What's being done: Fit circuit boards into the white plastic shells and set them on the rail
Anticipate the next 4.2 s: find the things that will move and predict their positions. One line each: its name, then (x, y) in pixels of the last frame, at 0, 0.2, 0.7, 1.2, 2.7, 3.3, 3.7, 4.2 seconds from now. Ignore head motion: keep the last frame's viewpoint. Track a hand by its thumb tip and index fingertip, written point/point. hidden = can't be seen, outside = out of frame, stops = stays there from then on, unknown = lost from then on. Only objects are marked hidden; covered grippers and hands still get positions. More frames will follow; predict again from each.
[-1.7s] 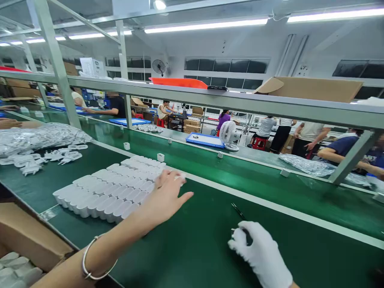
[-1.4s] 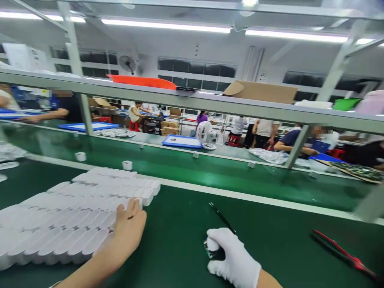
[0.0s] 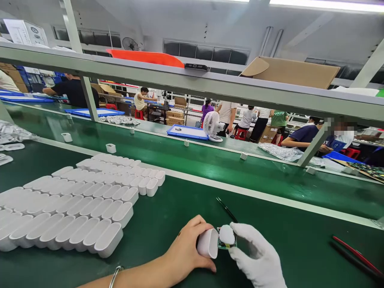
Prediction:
green circuit board with white cap: (226, 237) (220, 246) (215, 243) (208, 245) (208, 235) (210, 235) stops
black tweezers: (227, 210) (227, 210) (227, 210) (227, 210) (223, 230) (223, 229) (219, 232) (218, 231)
left hand: (217, 277)/(217, 236) (215, 262)/(216, 232) (212, 252)/(215, 232) (213, 254)/(213, 235) (208, 248)/(217, 235) (210, 249)/(217, 237) (212, 251)/(219, 243) (211, 251)/(218, 246)
right hand: (231, 246)/(232, 230) (229, 257)/(229, 241) (225, 263)/(225, 237) (211, 283)/(210, 241) (244, 236)/(228, 230) (242, 235)/(225, 228) (245, 238)/(227, 236) (242, 238)/(224, 234)

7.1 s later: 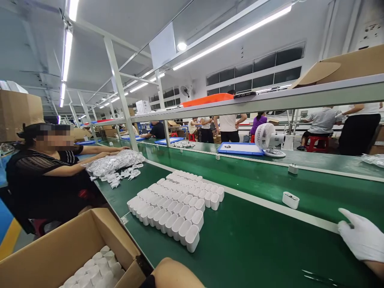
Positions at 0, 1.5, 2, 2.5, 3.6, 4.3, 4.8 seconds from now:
green circuit board with white cap: hidden hidden hidden outside (368, 223) (314, 210) (306, 214)

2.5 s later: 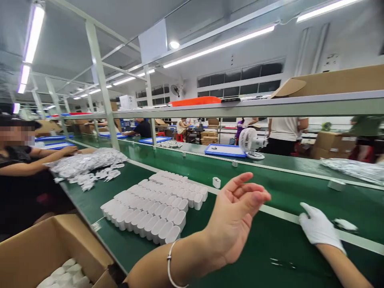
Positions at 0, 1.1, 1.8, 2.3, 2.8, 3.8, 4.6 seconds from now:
white plastic shell: hidden hidden hidden (201, 193) (214, 206) (247, 241) (261, 258)
green circuit board with white cap: (345, 225) (312, 213) (276, 204) (268, 207) (270, 228) (273, 255) (270, 263)
left hand: (264, 192)/(249, 175) (263, 199)/(260, 178) unknown

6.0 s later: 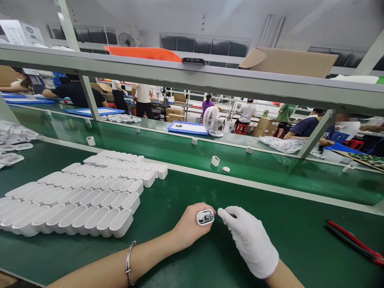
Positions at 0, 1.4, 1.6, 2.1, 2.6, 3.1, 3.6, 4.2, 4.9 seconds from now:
black tweezers: (216, 214) (218, 221) (218, 221) (229, 213) hidden hidden hidden (269, 232) (269, 232)
white plastic shell: (205, 217) (223, 228) (223, 232) (220, 230) (199, 182) (198, 159) stops
green circuit board with white cap: (206, 218) (222, 228) (222, 231) (217, 227) (206, 185) (199, 156) stops
white plastic shell: hidden hidden hidden hidden (162, 173) (169, 175) (179, 180) (194, 196) (196, 200)
green circuit board with white cap: (226, 170) (226, 170) (226, 170) (226, 170) (226, 170) (226, 170) (219, 185) (209, 207) (213, 213)
left hand: (210, 225)/(215, 218) (203, 228)/(215, 226) (204, 229)/(216, 228) (215, 231)/(216, 217) (168, 190)/(175, 169) (166, 183)/(171, 175) (172, 191)/(178, 178) (191, 202)/(197, 190) (197, 208)/(204, 195)
right hand: (238, 221)/(218, 209) (235, 230)/(222, 221) (234, 230)/(220, 219) (241, 215)/(237, 217) (208, 183)/(207, 183) (181, 161)/(184, 149) (193, 168)/(194, 159) (215, 213)/(209, 203) (217, 219)/(212, 207)

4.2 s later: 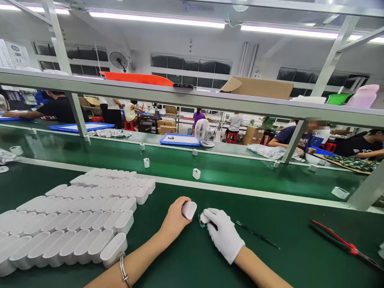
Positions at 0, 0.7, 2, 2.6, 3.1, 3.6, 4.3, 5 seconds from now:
black tweezers: (258, 235) (258, 235) (258, 235) (238, 231) (208, 228) (208, 234) (224, 225) (225, 221)
white plastic shell: (189, 210) (191, 214) (194, 222) (194, 214) (198, 227) (200, 236) (198, 227) (196, 223)
green circuit board with white cap: (204, 218) (208, 224) (199, 226) (195, 215) (201, 227) (204, 235) (201, 228) (196, 224)
left hand: (187, 216)/(191, 203) (192, 221)/(199, 207) (203, 228)/(203, 215) (202, 219)/(204, 207) (203, 236)/(212, 222) (205, 245)/(213, 240) (202, 237)/(209, 222) (199, 231)/(207, 213)
right hand: (210, 225)/(204, 215) (212, 230)/(207, 219) (202, 242)/(200, 215) (253, 242)/(244, 238) (213, 225)/(216, 235) (219, 238)/(210, 240) (235, 228)/(226, 227) (237, 225)/(234, 226)

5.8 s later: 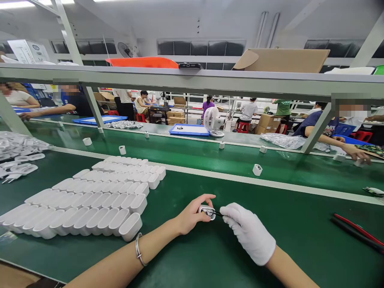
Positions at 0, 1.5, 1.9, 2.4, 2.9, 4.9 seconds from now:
black tweezers: (217, 213) (215, 217) (218, 215) (217, 215) (219, 212) (242, 219)
white plastic shell: (206, 213) (207, 217) (206, 214) (205, 214) (205, 213) (221, 163)
green circuit board with white cap: (207, 213) (208, 217) (207, 215) (207, 215) (206, 214) (221, 160)
right hand: (228, 216)/(219, 216) (231, 225)/(226, 231) (235, 224)/(230, 230) (236, 221)/(223, 221) (237, 217)/(230, 221) (246, 174)/(247, 168)

